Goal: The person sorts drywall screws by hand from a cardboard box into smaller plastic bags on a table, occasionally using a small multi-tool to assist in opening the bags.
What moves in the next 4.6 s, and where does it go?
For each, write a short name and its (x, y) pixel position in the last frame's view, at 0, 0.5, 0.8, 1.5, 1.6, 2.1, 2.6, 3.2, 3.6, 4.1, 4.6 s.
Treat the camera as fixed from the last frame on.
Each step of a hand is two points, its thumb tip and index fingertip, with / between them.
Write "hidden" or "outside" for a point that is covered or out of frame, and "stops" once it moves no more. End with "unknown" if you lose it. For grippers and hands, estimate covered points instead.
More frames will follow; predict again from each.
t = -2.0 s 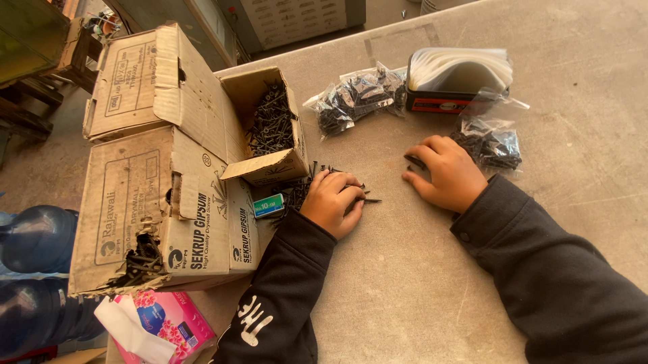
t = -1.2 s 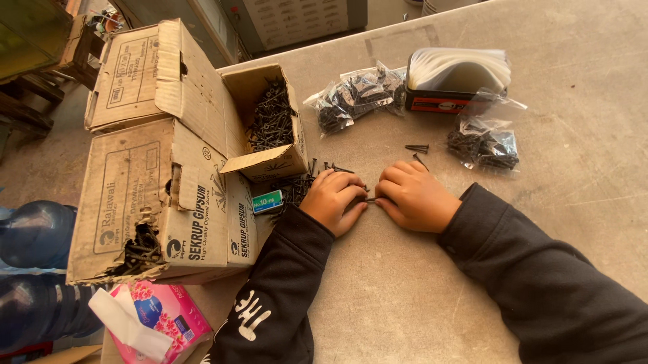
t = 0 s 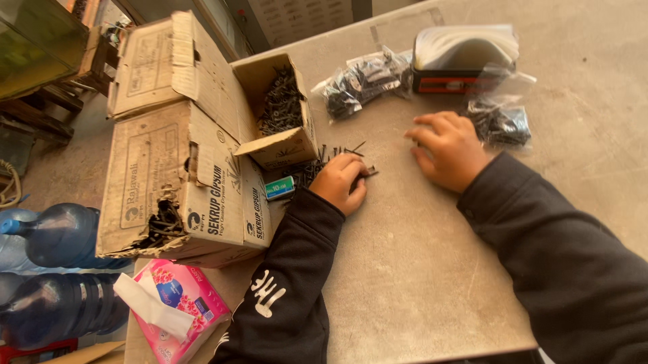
left hand: (361, 180)/(365, 174) (362, 180)/(366, 171) (371, 182)/(374, 169) (366, 184)/(361, 174) (362, 181)/(358, 175) (356, 172)/(349, 146) (359, 178)/(361, 155) (364, 179)/(368, 162) (352, 179)/(347, 165) (361, 180)/(359, 175) (358, 174)/(357, 171)
right hand: (414, 150)/(413, 138) (385, 175)/(392, 169) (399, 176)/(406, 171) (423, 153)/(418, 119) (424, 148)/(412, 126) (386, 175)/(387, 169) (382, 159)/(373, 154) (417, 144)/(409, 128) (384, 167)/(383, 160) (376, 178)/(383, 172) (376, 180)/(379, 174)

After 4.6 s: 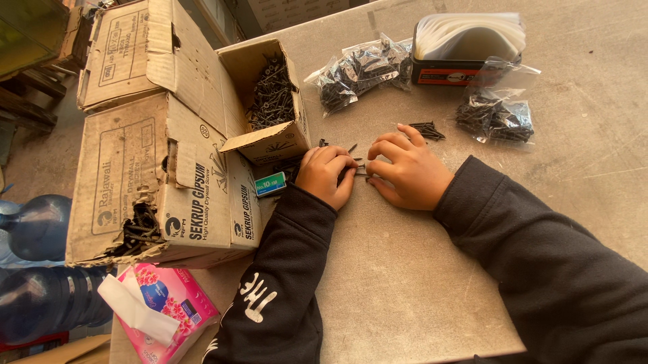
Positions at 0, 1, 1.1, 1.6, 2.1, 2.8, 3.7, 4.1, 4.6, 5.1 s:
bunch of black screws: (350, 172) (359, 176) (361, 177) (362, 178) (359, 179) (355, 176) (361, 177) (332, 181) (337, 190) (342, 181)
small pile of black screws: (427, 130) (409, 140) (414, 138) (438, 128) (411, 139) (406, 144) (402, 145) (403, 144) (403, 147) (420, 137)
left hand: (352, 170)/(351, 167) (361, 178)/(364, 172) (365, 180)/(369, 173) (368, 179)/(372, 169) (366, 180)/(366, 177) (359, 176)/(361, 168) (367, 179)/(372, 168) (338, 177)/(341, 169) (364, 207)/(343, 149) (359, 210)/(349, 153)
right hand: (372, 179)/(374, 173) (401, 147)/(402, 135) (389, 157)/(385, 147) (388, 175)/(395, 170) (421, 149)/(430, 144) (406, 157)/(416, 152) (380, 176)/(376, 158) (392, 167)/(401, 164) (392, 156)/(387, 136) (357, 183)/(356, 164)

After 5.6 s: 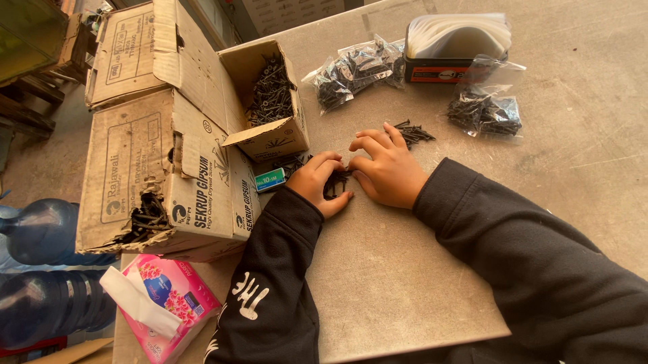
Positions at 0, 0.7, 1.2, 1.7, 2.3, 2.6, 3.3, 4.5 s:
small pile of black screws: (413, 133) (396, 141) (395, 147) (413, 135) (413, 135) (413, 135) (392, 144) (404, 132)
left hand: (349, 193)/(343, 171) (349, 189)/(344, 176) (357, 185)/(359, 176) (352, 185)/(349, 173) (352, 183)/(351, 174) (350, 183)/(350, 177) (351, 185)/(351, 178) (348, 180)/(352, 162)
right hand: (356, 174)/(357, 168) (395, 167)/(400, 152) (387, 154)/(384, 138) (364, 181)/(371, 176) (366, 180)/(370, 175) (364, 173)/(368, 170) (388, 170)/(398, 163) (369, 179)/(371, 172)

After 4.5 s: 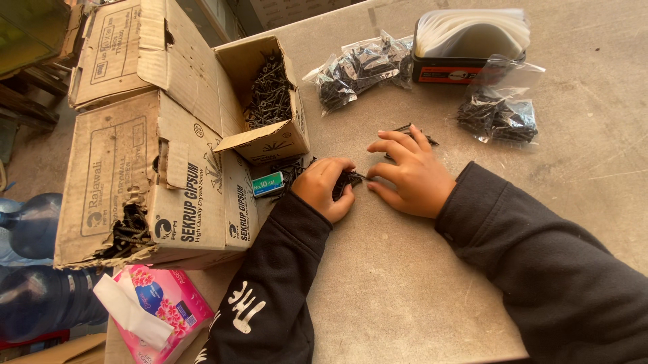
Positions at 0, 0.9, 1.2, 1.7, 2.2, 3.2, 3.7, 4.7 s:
small pile of black screws: (412, 136) (412, 136) (398, 153) (397, 146) (405, 134) stops
left hand: (350, 185)/(354, 167) (349, 181)/(353, 169) (351, 206)/(351, 172) (352, 191)/(360, 172) (356, 190)/(362, 166) stops
right hand: (371, 185)/(373, 177) (378, 189)/(387, 183) (391, 180)/(388, 145) (392, 154)/(385, 142) (375, 177)/(378, 172) (379, 168)/(385, 167) (388, 179)/(397, 177) (364, 195)/(371, 177)

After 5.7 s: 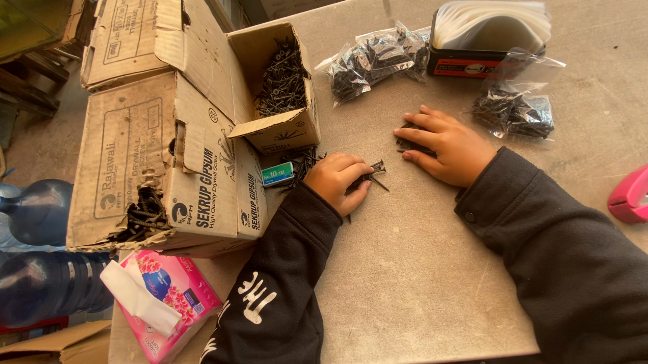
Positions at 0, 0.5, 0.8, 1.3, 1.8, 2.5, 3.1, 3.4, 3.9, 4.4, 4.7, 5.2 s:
small pile of black screws: (413, 142) (430, 129) (430, 129) (415, 137) (428, 131) (428, 131) (414, 144) (418, 143) (433, 129) (433, 129) (433, 129) (415, 143)
left hand: (369, 182)/(371, 172) (368, 182)/(371, 172) (370, 183)/(371, 174) (369, 181)/(372, 174) (375, 197)/(374, 180) (374, 200)/(372, 183) (367, 194)/(372, 179) (376, 181)/(372, 178) (361, 186)/(362, 173) (369, 182)/(373, 161) (366, 184)/(372, 164) (365, 187)/(367, 176)
right hand: (406, 154)/(398, 133) (383, 180)/(382, 164) (391, 173)/(396, 169) (421, 176)/(428, 165) (395, 154)/(386, 131) (385, 188)/(382, 180) (400, 171)/(412, 166) (405, 157)/(401, 121) (380, 183)/(383, 169) (377, 184)/(382, 176) (378, 183)/(383, 178) (404, 167)/(416, 152)

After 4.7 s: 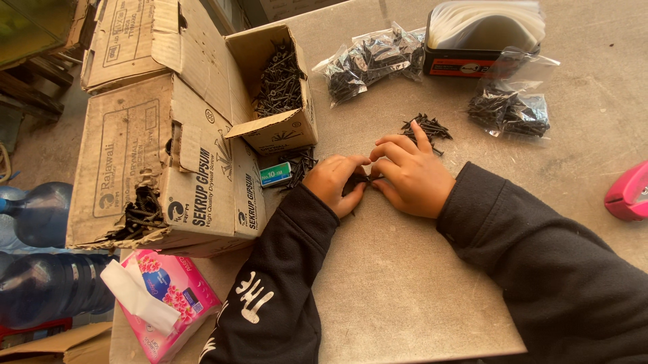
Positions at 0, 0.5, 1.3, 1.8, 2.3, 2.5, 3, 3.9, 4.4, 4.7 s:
small pile of black screws: (426, 129) (409, 142) (428, 127) (428, 127) (410, 141) (406, 139) (427, 130) stops
left hand: (362, 183)/(368, 163) (361, 186)/(363, 175) (362, 182)/(364, 173) (362, 185)/(368, 171) (366, 182)/(367, 174) (367, 180)/(370, 170) (364, 184)/(370, 167) (353, 182)/(361, 172) (353, 182)/(360, 163) (348, 181)/(351, 169)
right hand: (374, 182)/(379, 177) (399, 166)/(411, 151) (372, 180)/(377, 174) (380, 173)/(389, 170) (396, 162)/(398, 121) (396, 149)/(389, 133) (380, 182)/(390, 179) (371, 188)/(372, 170) (365, 193)/(380, 184) (370, 185)/(372, 166)

